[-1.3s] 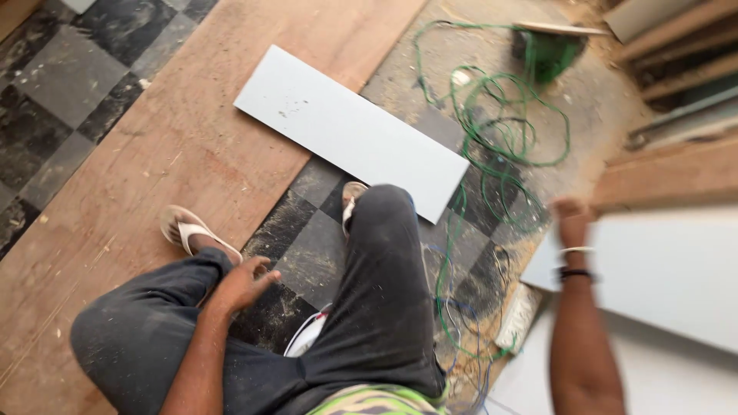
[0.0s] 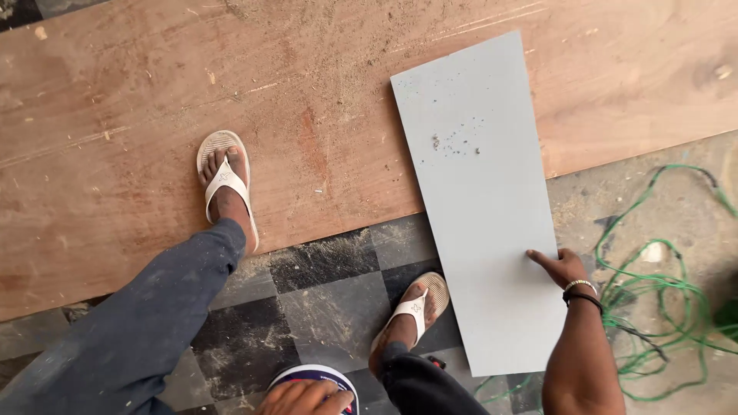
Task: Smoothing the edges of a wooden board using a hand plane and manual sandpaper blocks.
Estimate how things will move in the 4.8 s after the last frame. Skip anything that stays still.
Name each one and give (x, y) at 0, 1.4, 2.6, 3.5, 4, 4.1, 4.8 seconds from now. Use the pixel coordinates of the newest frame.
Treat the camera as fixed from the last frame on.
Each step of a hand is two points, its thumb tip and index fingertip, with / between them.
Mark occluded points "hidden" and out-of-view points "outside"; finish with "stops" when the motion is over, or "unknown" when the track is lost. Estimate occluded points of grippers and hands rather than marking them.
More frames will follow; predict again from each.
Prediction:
white laminated plywood board: (484, 207) (136, 309) (253, 254) (289, 292) (365, 230) (368, 214) (372, 197)
left hand: outside/(345, 389) outside/(331, 395) (362, 315)/(342, 279) (361, 329)/(347, 283) (356, 324)/(339, 287) (353, 324)/(338, 289) (350, 328)/(335, 294)
right hand: (529, 253)/(548, 262) (329, 206)/(348, 212) (346, 302)/(354, 293) outside (450, 358)/(474, 356) (449, 350)/(478, 350) (447, 358)/(479, 360)

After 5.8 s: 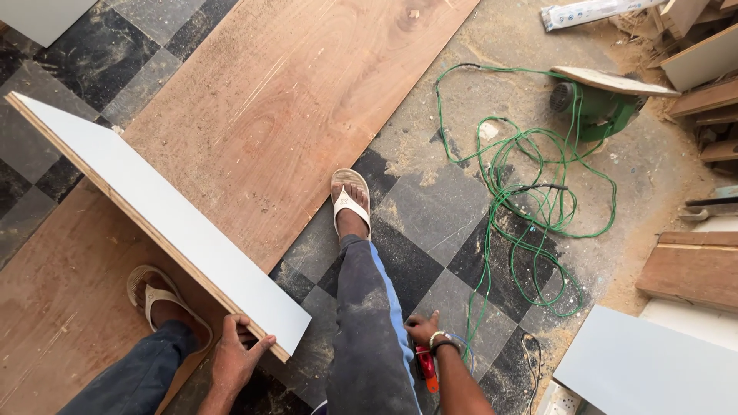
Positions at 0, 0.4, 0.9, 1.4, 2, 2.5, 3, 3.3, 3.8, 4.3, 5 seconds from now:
hand plane with red knob: (426, 365) (414, 348) (414, 350) (429, 341) outside outside outside outside outside outside outside
left hand: (273, 337)/(245, 321) (272, 337)/(245, 321) (268, 339)/(242, 323) (279, 328)/(252, 312) (280, 319)/(256, 299) (286, 317)/(262, 299) (290, 317)/(267, 298) stops
right hand: (412, 339)/(421, 329) (401, 339)/(427, 331) (420, 355)/(431, 346) (431, 326)/(429, 330) (479, 363)/(447, 338) (315, 314)/(311, 303) (307, 315)/(305, 300) (304, 313)/(304, 299) (302, 314)/(302, 297) stops

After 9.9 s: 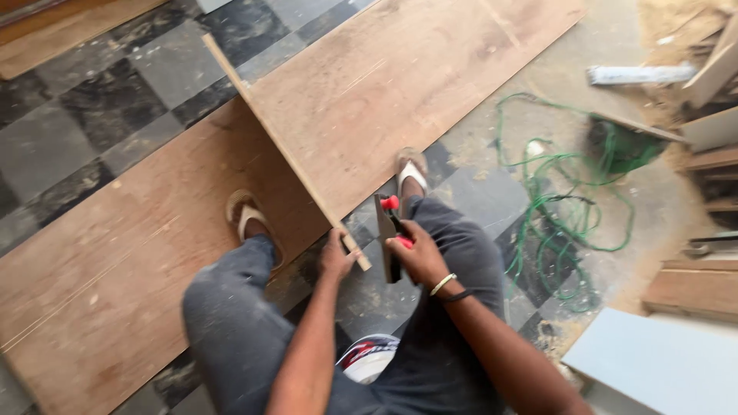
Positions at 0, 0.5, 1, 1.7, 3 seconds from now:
white laminated plywood board: (286, 153) (279, 145) stops
hand plane with red knob: (391, 236) (376, 258) (369, 253) (366, 258) (368, 259)
right hand: (387, 239)/(392, 226) (370, 264)/(382, 245) (367, 264)/(373, 249) (363, 271)/(367, 255) (364, 275)/(368, 257)

